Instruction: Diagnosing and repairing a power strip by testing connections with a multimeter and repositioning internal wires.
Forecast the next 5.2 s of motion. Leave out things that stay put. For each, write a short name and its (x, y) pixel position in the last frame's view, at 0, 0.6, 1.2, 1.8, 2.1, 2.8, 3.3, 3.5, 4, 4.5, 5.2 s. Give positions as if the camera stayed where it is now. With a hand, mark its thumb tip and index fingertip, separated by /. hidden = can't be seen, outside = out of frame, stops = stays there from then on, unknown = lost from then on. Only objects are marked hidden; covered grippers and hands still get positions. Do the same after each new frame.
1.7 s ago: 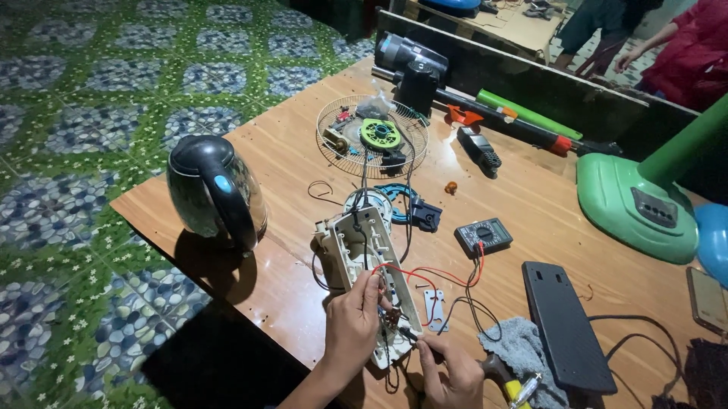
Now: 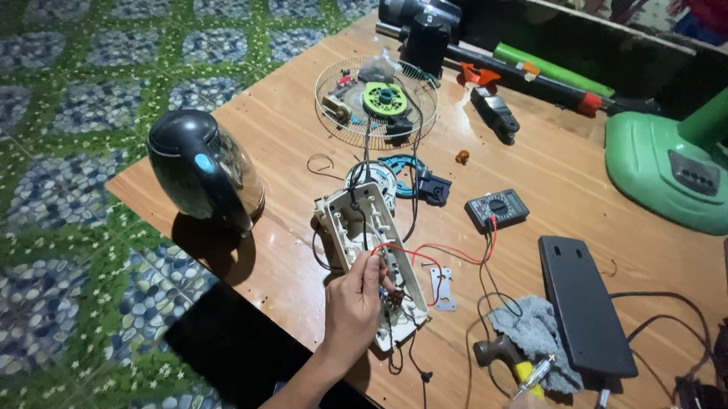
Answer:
left hand: (377, 261)/(388, 266) (371, 260)/(382, 264) (353, 257)/(371, 270) (364, 264)/(380, 275) (365, 263)/(379, 276) (363, 262)/(378, 274) (367, 262)/(379, 273) stops

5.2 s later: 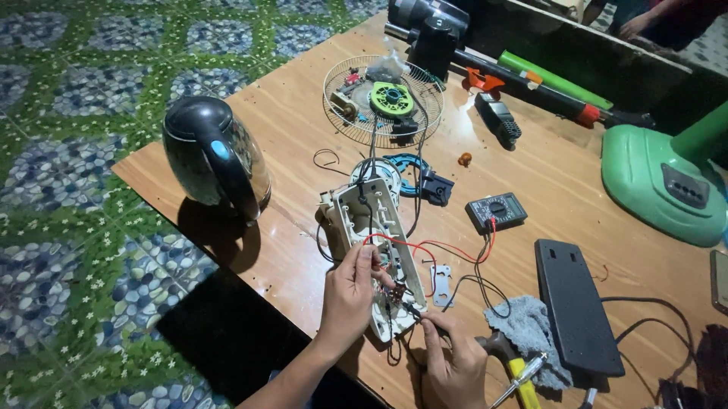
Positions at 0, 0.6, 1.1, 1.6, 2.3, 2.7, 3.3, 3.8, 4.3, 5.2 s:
left hand: (371, 252)/(382, 267) (378, 252)/(387, 264) (380, 253)/(390, 264) (381, 253)/(390, 264) (380, 253)/(390, 264) (378, 250)/(387, 261) (371, 243)/(381, 252) (367, 243)/(379, 254) (366, 243)/(379, 256) (357, 245)/(372, 259)

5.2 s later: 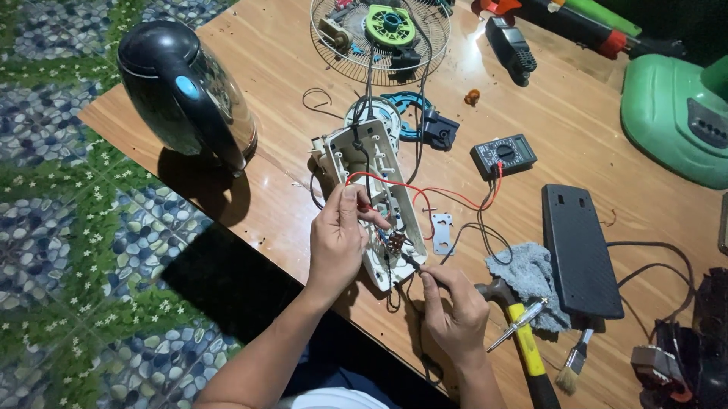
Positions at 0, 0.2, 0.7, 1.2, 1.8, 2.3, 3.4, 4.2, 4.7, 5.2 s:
red multimeter probe: (365, 210) (368, 213) (375, 223) stops
left hand: (351, 193)/(369, 209) (354, 199)/(372, 215) (366, 208)/(381, 222) (357, 205)/(375, 220) (365, 215)/(377, 218) stops

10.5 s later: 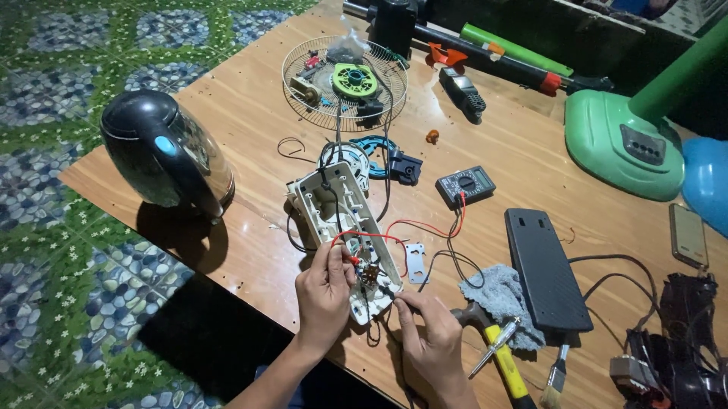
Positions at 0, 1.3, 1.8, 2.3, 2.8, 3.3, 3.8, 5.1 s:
red multimeter probe: (351, 259) (352, 261) (352, 260) (352, 260) (357, 259) (360, 260) (360, 260) (338, 251)
black multimeter probe: (392, 294) (393, 297) (393, 295) (394, 296) (397, 295) (398, 297) (397, 294) (402, 280)
left hand: (342, 251)/(353, 258) (344, 252)/(355, 256) (344, 252)/(355, 256) (344, 253)/(355, 255) (348, 254)/(357, 256) (350, 254)/(359, 255) (351, 254)/(359, 255) (332, 243)/(341, 249)
right hand: (399, 308)/(400, 297) (399, 309)/(401, 298) (400, 308)/(401, 297) (399, 308)/(400, 296) (402, 307)/(402, 298) (402, 308)/(402, 299) (402, 307)/(403, 298) (409, 297)/(412, 284)

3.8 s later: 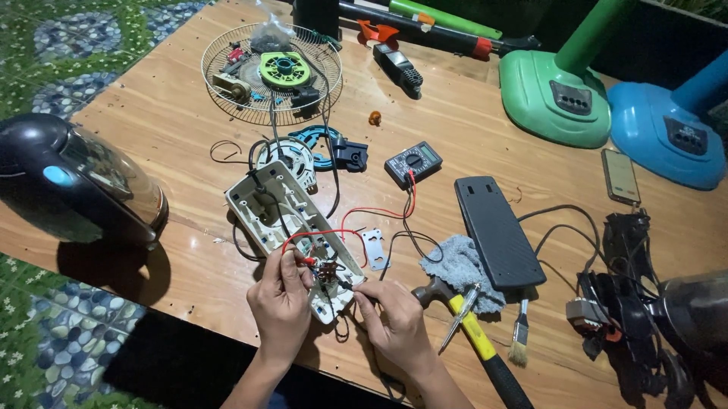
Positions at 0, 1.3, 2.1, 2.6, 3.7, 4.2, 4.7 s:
red multimeter probe: (306, 260) (279, 257) (283, 273) (284, 272) (296, 282) (298, 284) (291, 277)
black multimeter probe: (351, 287) (355, 272) (331, 241) stops
left hand: (295, 256)/(306, 255) (270, 249)/(283, 253) (271, 262)/(290, 270) (270, 262)/(291, 270) (286, 274)/(305, 280) (289, 273)/(308, 280) (275, 270)/(297, 274)
right hand: (358, 299)/(357, 290) (364, 288)/(365, 275) (338, 244)/(332, 239) stops

